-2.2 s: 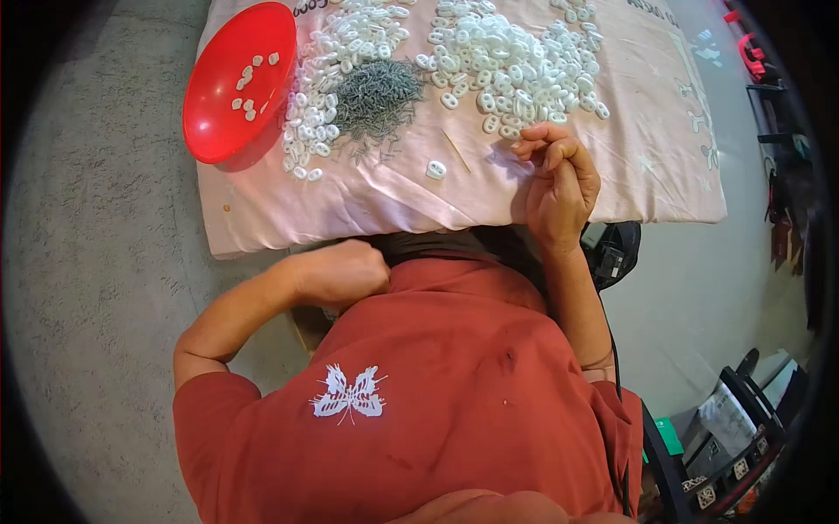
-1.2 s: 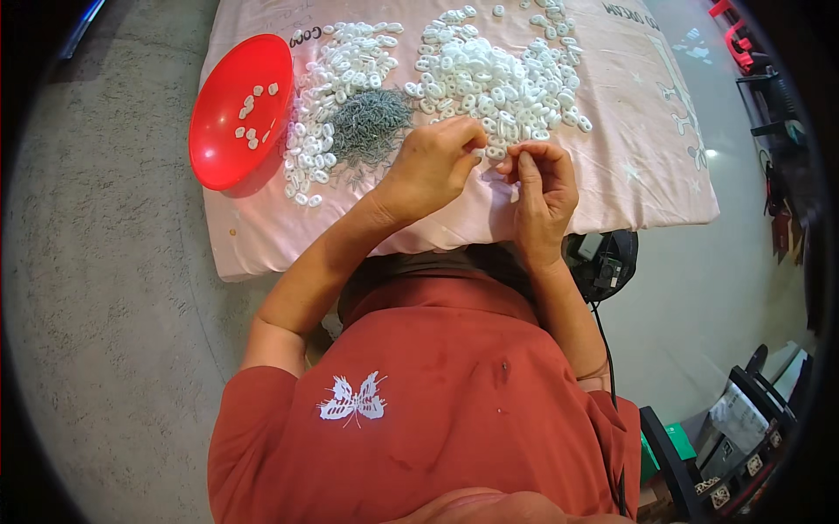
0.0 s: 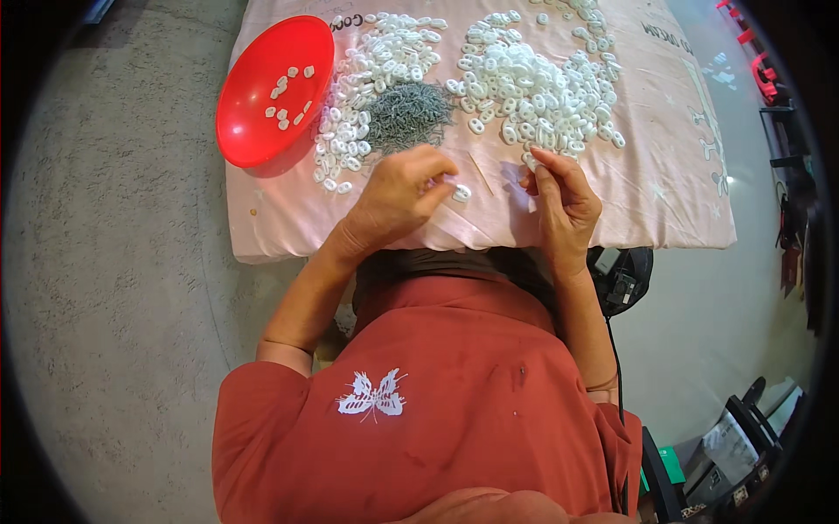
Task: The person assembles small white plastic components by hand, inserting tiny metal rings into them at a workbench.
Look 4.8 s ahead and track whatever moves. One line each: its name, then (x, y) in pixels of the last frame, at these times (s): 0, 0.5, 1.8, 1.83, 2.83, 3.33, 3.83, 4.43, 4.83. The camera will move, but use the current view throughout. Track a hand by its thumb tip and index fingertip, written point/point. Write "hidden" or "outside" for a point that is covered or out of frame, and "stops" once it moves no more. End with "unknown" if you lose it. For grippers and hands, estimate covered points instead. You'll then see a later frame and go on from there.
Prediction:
white oval plastic piece: (531, 161) (534, 158) (538, 159) (538, 158) (500, 187) (516, 174) (521, 166) (527, 158) (520, 162)
left hand: (451, 188)/(452, 180) (433, 144)/(438, 137) (441, 146)/(439, 143) (442, 146)/(439, 143) (511, 116)/(510, 112) (510, 119)/(509, 113) (503, 147)/(509, 143) (481, 138)/(479, 136) (489, 145)/(484, 147)
right hand: (538, 170)/(533, 151) (532, 172)/(534, 147) (532, 171)/(535, 149) (532, 172)/(535, 150) (503, 197)/(499, 180) (517, 179)/(516, 165) (519, 172)/(518, 163) (529, 168)/(529, 166) (524, 168)/(523, 172)

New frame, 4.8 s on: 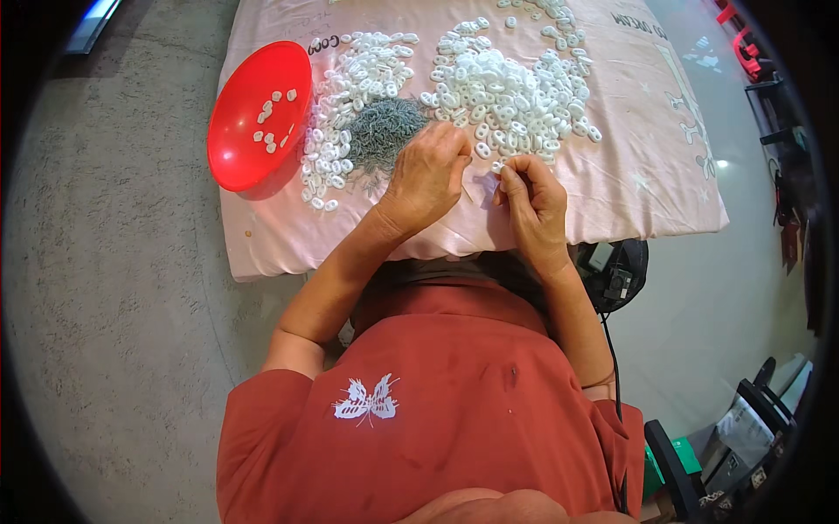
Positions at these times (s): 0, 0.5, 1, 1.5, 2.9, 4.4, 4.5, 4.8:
white oval plastic piece: (498, 166) (486, 173) (484, 174) hidden (524, 169) (503, 168) stops
left hand: (466, 153)/(462, 155) (481, 159)/(487, 158) (480, 160)/(487, 161) (483, 167)/(484, 165) (477, 166)/(478, 164) (481, 178)/(480, 177) stops
right hand: (503, 172)/(502, 176) (493, 180)/(495, 180) (492, 182)/(494, 182) (492, 181)/(493, 181) (517, 173)/(509, 152) (508, 178)/(501, 156) stops

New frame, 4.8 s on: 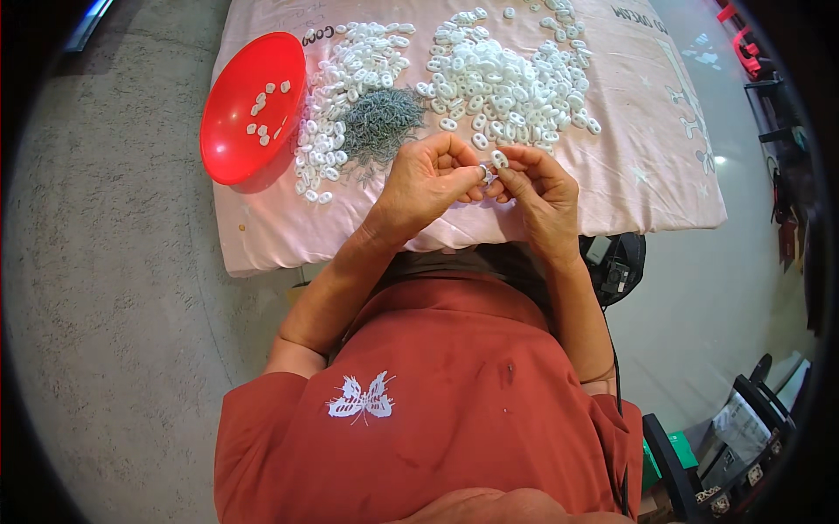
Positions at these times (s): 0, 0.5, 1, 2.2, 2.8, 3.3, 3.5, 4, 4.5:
left hand: (478, 170)/(477, 167) (476, 171)/(474, 167) (477, 173)/(475, 171) (490, 186)/(489, 158) (493, 190)/(496, 155) (489, 190)/(498, 158) (491, 189)/(499, 158) (492, 177)/(495, 164) (494, 178)/(501, 160)
right hand: (502, 171)/(499, 150) (500, 174)/(495, 154) (498, 177)/(493, 156) (503, 175)/(497, 155) (507, 174)/(500, 162) (507, 179)/(501, 167) (508, 179)/(501, 167) (506, 179)/(501, 169) (511, 174)/(508, 166)

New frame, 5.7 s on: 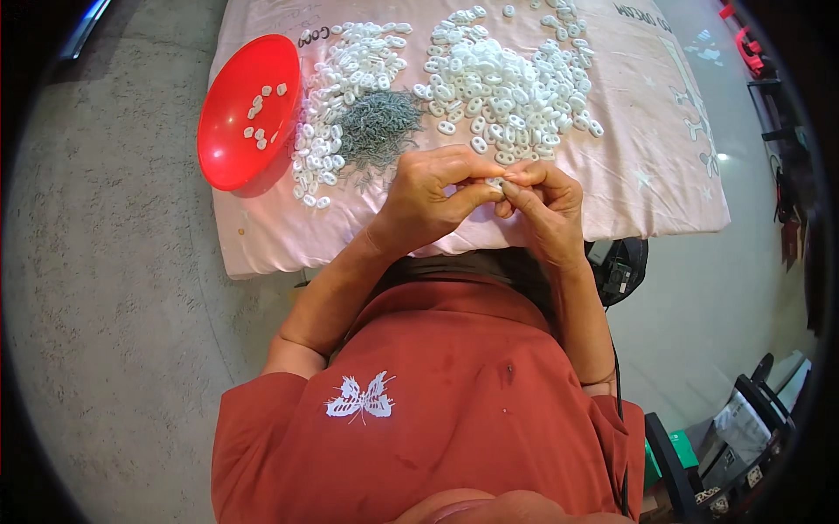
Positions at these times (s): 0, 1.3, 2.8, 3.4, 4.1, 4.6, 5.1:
tiny metal ring: hidden hidden (501, 160) (523, 155) (532, 155) (553, 154) (547, 152)
left hand: (493, 190)/(500, 173) (415, 151)/(415, 150) (458, 121)/(459, 115) (450, 114)/(453, 106) (469, 158)/(469, 153) (506, 152)/(516, 141) (323, 167)/(326, 159)
right hand: (509, 188)/(505, 180) (508, 171)/(500, 162) (504, 165)/(502, 169) (525, 158)/(520, 156) (539, 156)/(533, 153) (557, 157)/(553, 156) (548, 157)/(543, 153)

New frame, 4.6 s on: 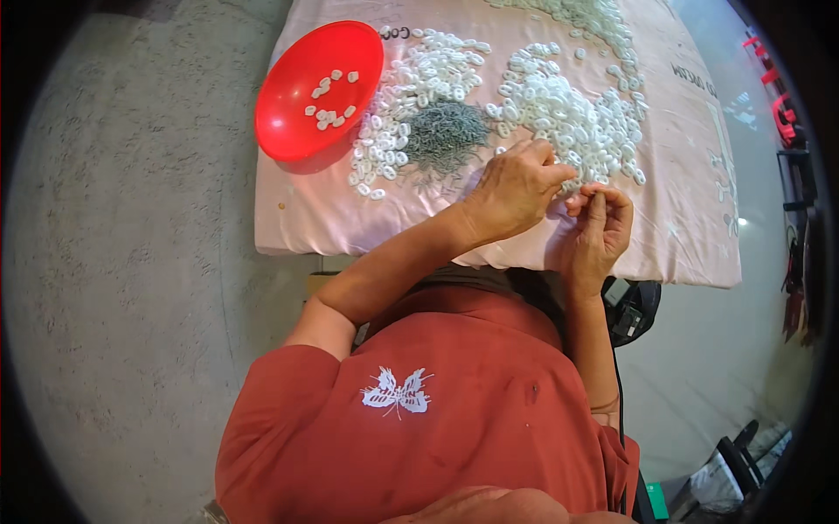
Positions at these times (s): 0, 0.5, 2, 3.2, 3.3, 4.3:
left hand: (557, 181)/(567, 172) (381, 161)/(385, 154) (543, 176)/(568, 169) (572, 141)/(572, 140) (572, 141)/(572, 140) (566, 163)/(565, 162)

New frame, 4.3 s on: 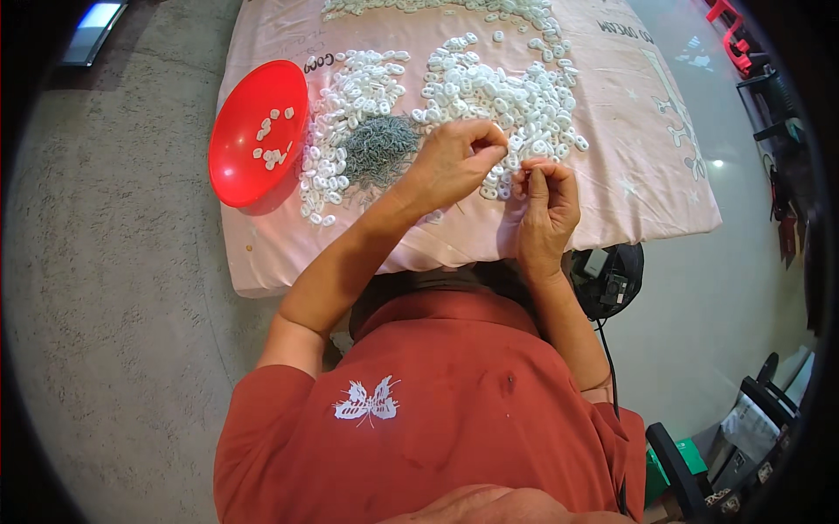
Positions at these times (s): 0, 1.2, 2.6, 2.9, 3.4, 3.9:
white oval plastic piece: hidden (520, 166) (510, 172) (508, 173) (504, 168) (499, 174)
tiny metal ring: (535, 166) (530, 165) (517, 171) (514, 171) hidden hidden
left hand: (500, 149)/(499, 148) (511, 172)/(516, 171) (506, 180)/(508, 178) (504, 179)/(507, 179) (496, 175)/(501, 172) (492, 174)/(491, 173)
right hand: (535, 170)/(533, 170) (536, 168)/(535, 167) (518, 174)/(519, 173) (516, 174)/(518, 171) (508, 180)/(512, 171) (504, 180)/(507, 177)

